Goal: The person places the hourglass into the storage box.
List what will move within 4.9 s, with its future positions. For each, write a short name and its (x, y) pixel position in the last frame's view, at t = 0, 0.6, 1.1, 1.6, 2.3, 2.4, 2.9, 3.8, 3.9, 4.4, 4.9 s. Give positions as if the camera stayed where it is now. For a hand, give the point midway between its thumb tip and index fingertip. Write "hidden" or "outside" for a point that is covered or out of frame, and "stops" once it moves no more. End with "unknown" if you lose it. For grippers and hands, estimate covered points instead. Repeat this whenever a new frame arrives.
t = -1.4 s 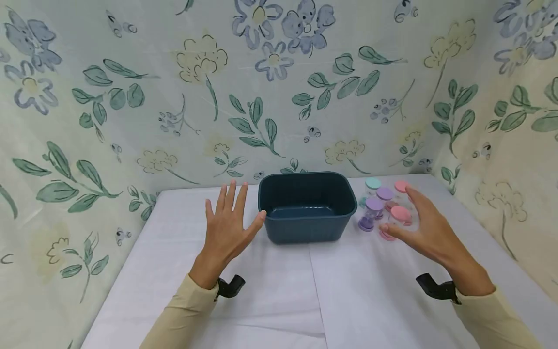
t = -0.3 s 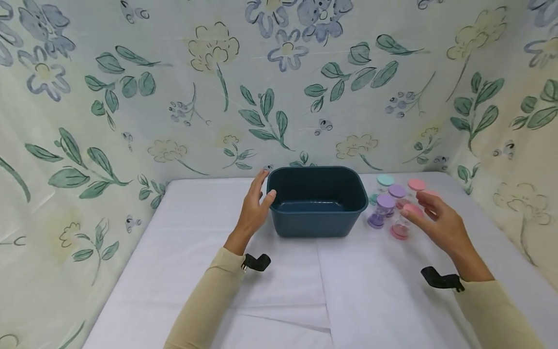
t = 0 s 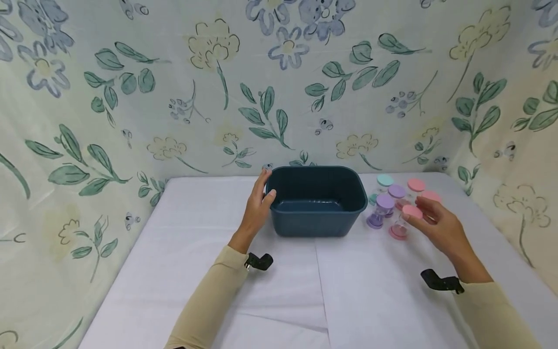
pink hourglass: (405, 223) (404, 223) (404, 222) (405, 223) (413, 216) (414, 215) (411, 205) (394, 187) (390, 185) (364, 181) (349, 183)
right hand: (419, 206) (417, 212) (415, 215) (417, 213) (426, 205) (427, 203) (424, 193) (406, 172) (401, 171) (374, 167) (356, 168)

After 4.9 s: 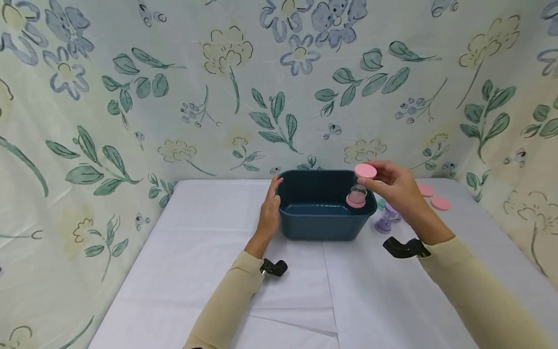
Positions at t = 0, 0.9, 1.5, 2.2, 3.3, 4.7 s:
pink hourglass: (360, 186) (327, 189) (312, 192) (301, 195) (296, 206) (298, 209)
right hand: (367, 172) (332, 176) (316, 179) (304, 185) (298, 202) (302, 207)

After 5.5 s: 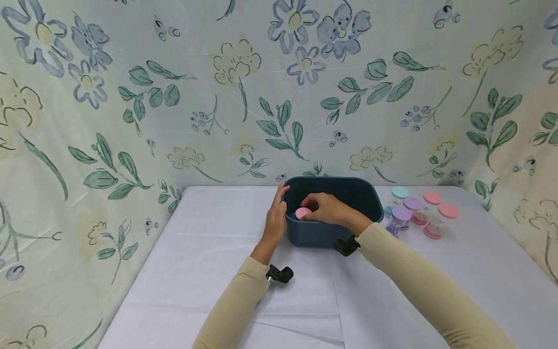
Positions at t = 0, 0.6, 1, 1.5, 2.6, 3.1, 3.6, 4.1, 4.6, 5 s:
right hand: (306, 213) (306, 209) (307, 206) (316, 199) (352, 189) (373, 186) (395, 187) (418, 187) (437, 187) (449, 190)

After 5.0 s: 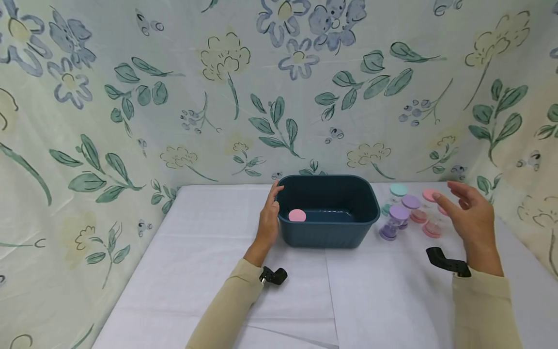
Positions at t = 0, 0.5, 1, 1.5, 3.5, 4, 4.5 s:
right hand: (449, 188) (458, 194) (455, 200) (454, 206) unknown

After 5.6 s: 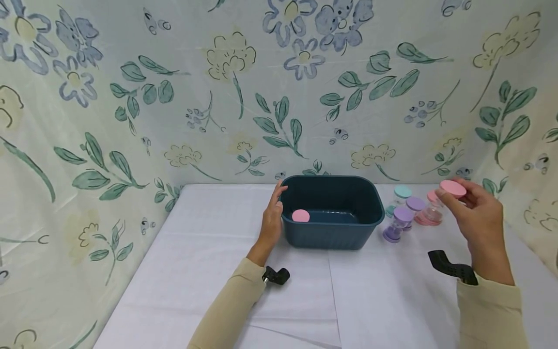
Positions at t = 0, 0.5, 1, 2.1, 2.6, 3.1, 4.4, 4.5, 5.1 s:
pink hourglass: (442, 203) (436, 200) (425, 195) (389, 189) (369, 189) (355, 194) (332, 205) stops
right hand: (454, 185) (450, 185) (439, 182) (398, 174) (376, 175) (362, 180) (336, 194) (335, 194) (333, 200)

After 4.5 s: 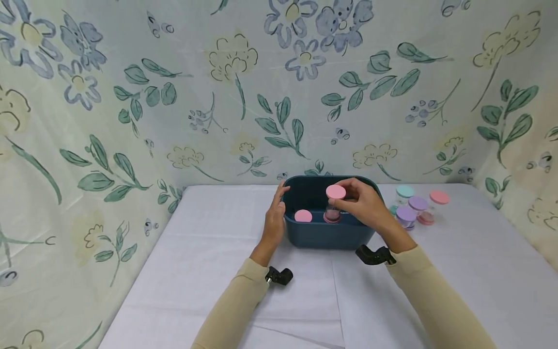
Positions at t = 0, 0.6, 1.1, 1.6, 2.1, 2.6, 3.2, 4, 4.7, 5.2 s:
pink hourglass: (334, 205) (332, 208) (331, 211) (330, 213) (328, 214) stops
right hand: (337, 194) (335, 200) (334, 205) (332, 209) (332, 212) (331, 215) (331, 215) (327, 212) (327, 211) (329, 205)

